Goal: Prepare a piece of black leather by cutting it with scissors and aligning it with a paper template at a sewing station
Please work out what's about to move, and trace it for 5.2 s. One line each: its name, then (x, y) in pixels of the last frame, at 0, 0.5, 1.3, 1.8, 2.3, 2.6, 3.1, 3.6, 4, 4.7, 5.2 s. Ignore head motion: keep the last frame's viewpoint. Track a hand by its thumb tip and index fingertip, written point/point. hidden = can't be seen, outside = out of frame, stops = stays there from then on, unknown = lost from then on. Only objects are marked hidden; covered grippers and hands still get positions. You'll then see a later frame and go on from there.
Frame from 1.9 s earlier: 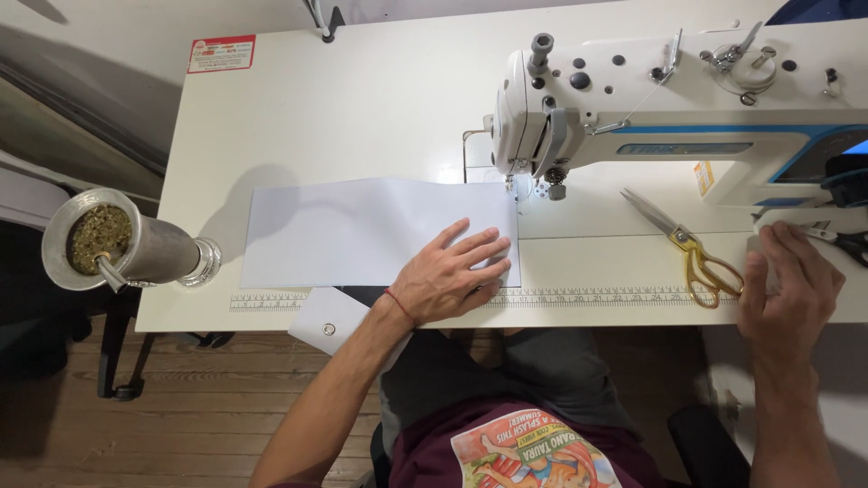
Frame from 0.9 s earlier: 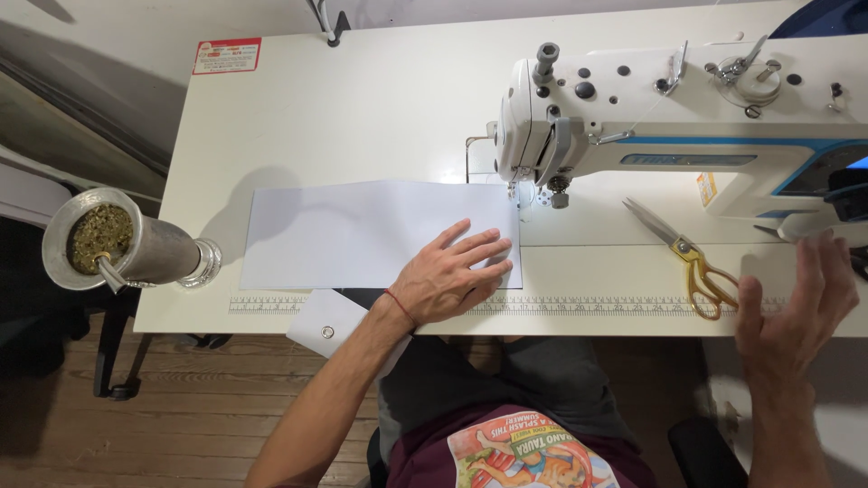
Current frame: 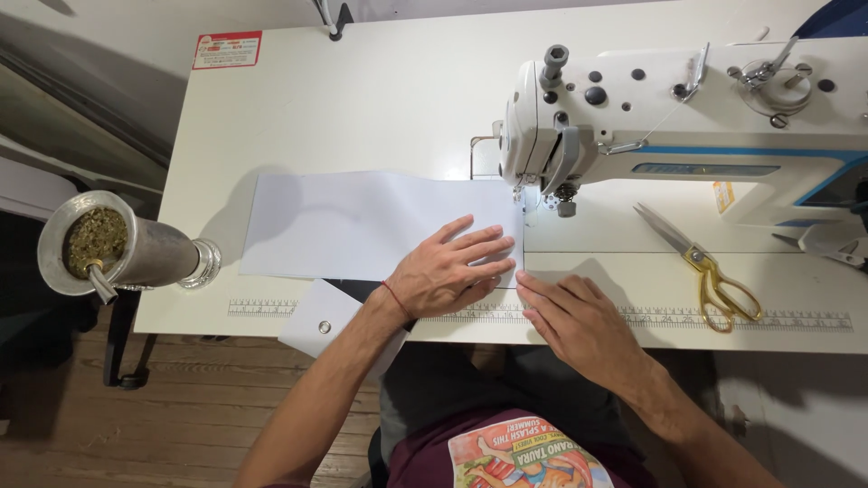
black and white leather strip with eyelets: (380, 233) (380, 222) (380, 205) (380, 196) (377, 186) (378, 179) (380, 165) (379, 160) (377, 150) stops
left hand: (495, 285)/(515, 261) (493, 272)/(513, 252) (492, 250)/(511, 232) (492, 238)/(511, 222) (494, 225)/(511, 210) (494, 218)/(509, 203) (492, 208)/(502, 194) (493, 196)/(496, 183) (490, 187)/(500, 172) (489, 189)/(490, 180) (496, 186)/(502, 175)
right hand: (521, 312)/(517, 291) (523, 294)/(518, 277) (519, 274)/(517, 255) (521, 263)/(515, 242) (519, 250)/(515, 230) (520, 247)/(515, 224) (515, 239)/(519, 213) (544, 248)/(553, 215) (769, 263)/(797, 231) (724, 300)/(731, 277) (751, 323)/(747, 267)

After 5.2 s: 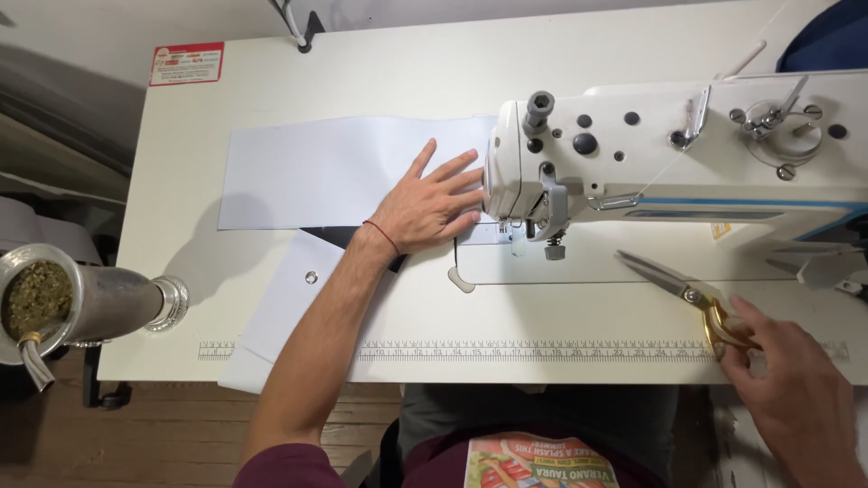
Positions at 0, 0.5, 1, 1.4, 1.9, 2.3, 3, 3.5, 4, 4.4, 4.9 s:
black and white leather strip with eyelets: (350, 176) (349, 179) (291, 241) (342, 245) (337, 273) (338, 278) (329, 292) (333, 296) (325, 296) (323, 302) (323, 302)
gold-handled scissors: (697, 298) (671, 339) (515, 352) (472, 278) (469, 245) (427, 296) (354, 248) (344, 239) (334, 201) (351, 195) (357, 205)
left hand: (478, 216)/(485, 202) (473, 212)/(483, 191) (435, 182)/(421, 137) (378, 150)/(372, 128) (328, 154)/(341, 165) (304, 150)/(319, 160) (347, 156)/(338, 146) (332, 156)/(320, 150) (331, 157)/(315, 150) (255, 158)/(202, 125) (271, 173)/(260, 169)
right hand: (742, 355)/(739, 298) (682, 384)/(687, 340) (554, 377)/(509, 384) (493, 286)/(464, 312) (480, 260)/(457, 276) (467, 327)/(423, 329) (389, 248)/(364, 281) (382, 220)/(352, 267) (353, 190)/(346, 228) (362, 213)/(362, 231) (367, 229)/(364, 238)

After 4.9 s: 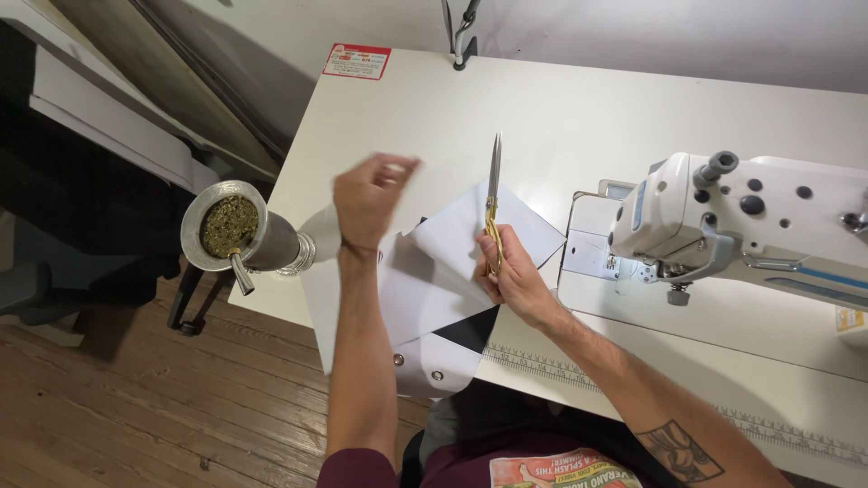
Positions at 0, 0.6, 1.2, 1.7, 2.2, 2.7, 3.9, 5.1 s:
black and white leather strip with eyelets: (427, 291) (433, 314) (467, 454) (524, 445) outside outside (568, 339) (472, 233)
gold-handled scissors: (491, 213) (665, 414) (778, 295) (796, 311) stops
left hand: (418, 169)/(408, 163) (452, 265)/(441, 249) (459, 401)/(432, 401) outside outside outside (482, 230)/(462, 214) (580, 289)/(578, 273)
right hand: (485, 236)/(477, 243) (683, 457)/(671, 427) (770, 327)/(787, 302) outside/(577, 411) outside outside (694, 356)/(706, 329) (604, 295)/(607, 282)

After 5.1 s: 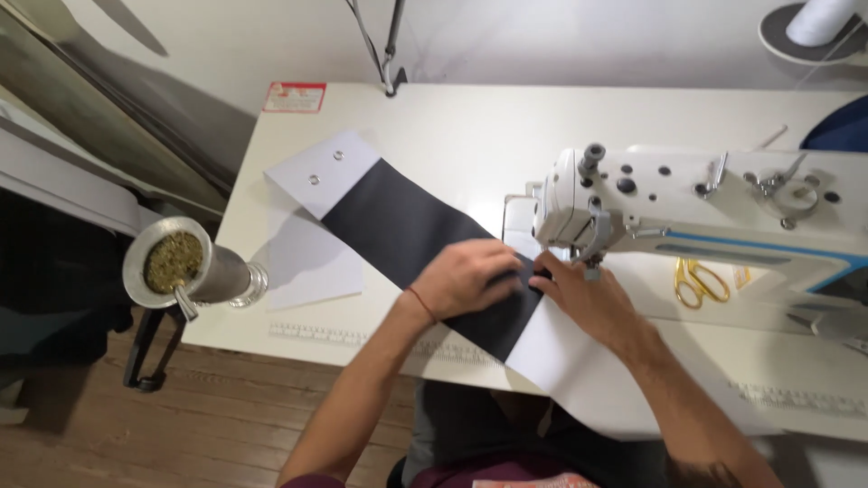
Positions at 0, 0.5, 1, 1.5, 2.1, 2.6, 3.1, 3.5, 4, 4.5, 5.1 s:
black and white leather strip with eyelets: (414, 241) (419, 254) (420, 275) (420, 279) (416, 284) (418, 279) stops
left hand: (515, 280)/(513, 265) (534, 341)/(550, 278) (544, 332)/(544, 271) (549, 344)/(552, 276) (548, 347)/(540, 280) (546, 345)/(548, 277) stops
right hand: (538, 283)/(540, 270) (620, 297)/(613, 247) (525, 308)/(542, 270) (536, 317)/(558, 276) (540, 306)/(554, 265) (541, 303)/(555, 263) (539, 297)/(555, 259) (540, 295)/(556, 256) (541, 296)/(557, 260) (763, 336)/(781, 310) (774, 351)/(811, 316)

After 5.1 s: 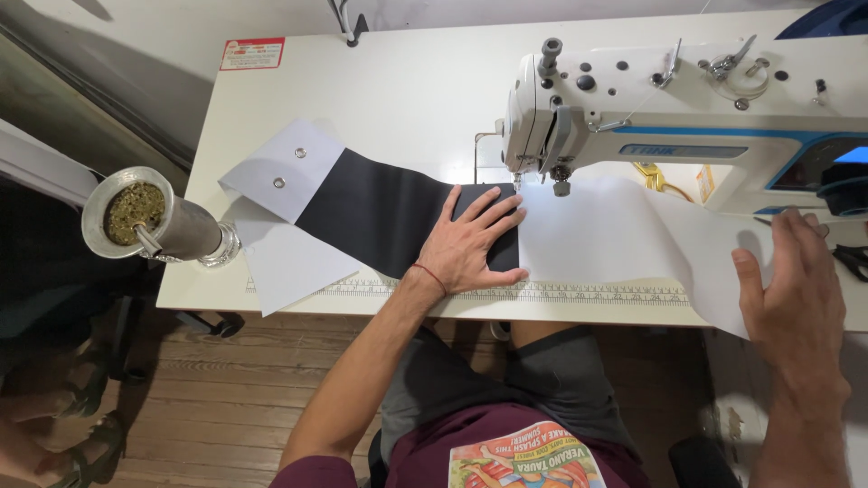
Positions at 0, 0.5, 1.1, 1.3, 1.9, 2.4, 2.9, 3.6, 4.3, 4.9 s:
black and white leather strip with eyelets: (396, 220) (397, 216) (397, 216) (396, 217) (400, 215) (398, 214) (395, 206) (400, 212) (399, 201) (400, 198)
left hand: (527, 275)/(524, 209) (526, 276)/(526, 210) (527, 276)/(526, 210) (526, 274)/(531, 212) (520, 261)/(518, 199) (519, 257)/(516, 192) (518, 251)/(525, 204) (510, 252)/(522, 231) (506, 239)/(524, 217) (508, 233)/(516, 206)
right hand: (743, 257)/(775, 220) (743, 251)/(756, 227) (664, 243)/(689, 209) (558, 239)/(562, 208) (523, 239)/(533, 195) (521, 235)/(533, 190) (514, 243)/(535, 186) (517, 240)/(534, 190) (518, 230)/(541, 188) (533, 267)/(515, 239)

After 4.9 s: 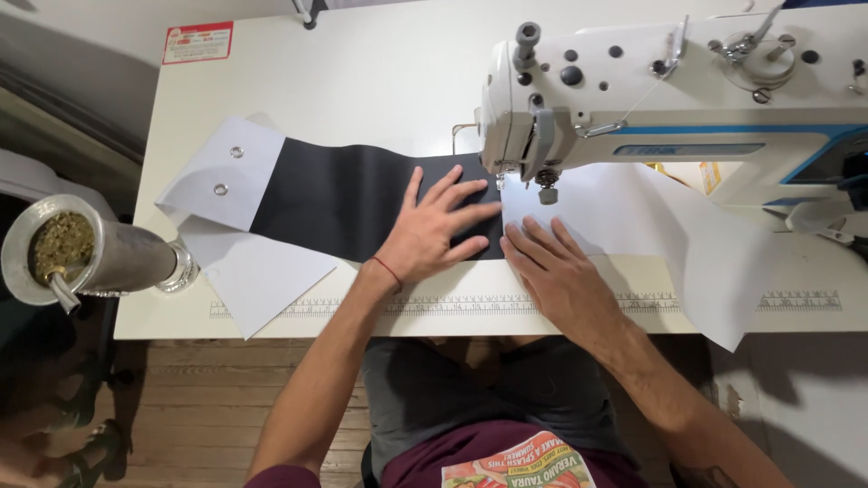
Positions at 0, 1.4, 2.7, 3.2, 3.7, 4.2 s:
black and white leather strip with eyelets: (369, 203) (365, 197) (363, 182) (360, 173) (358, 172) (359, 164)
left hand: (489, 236)/(498, 205) (514, 224)/(503, 151) (511, 214)/(489, 149) (508, 207)/(511, 141) (502, 221)/(505, 158) (496, 210)/(496, 152)
right hand: (519, 271)/(498, 242) (511, 282)/(501, 248) (511, 276)/(510, 227) (506, 268)/(508, 217) (508, 267)/(507, 218) (507, 261)/(516, 207)

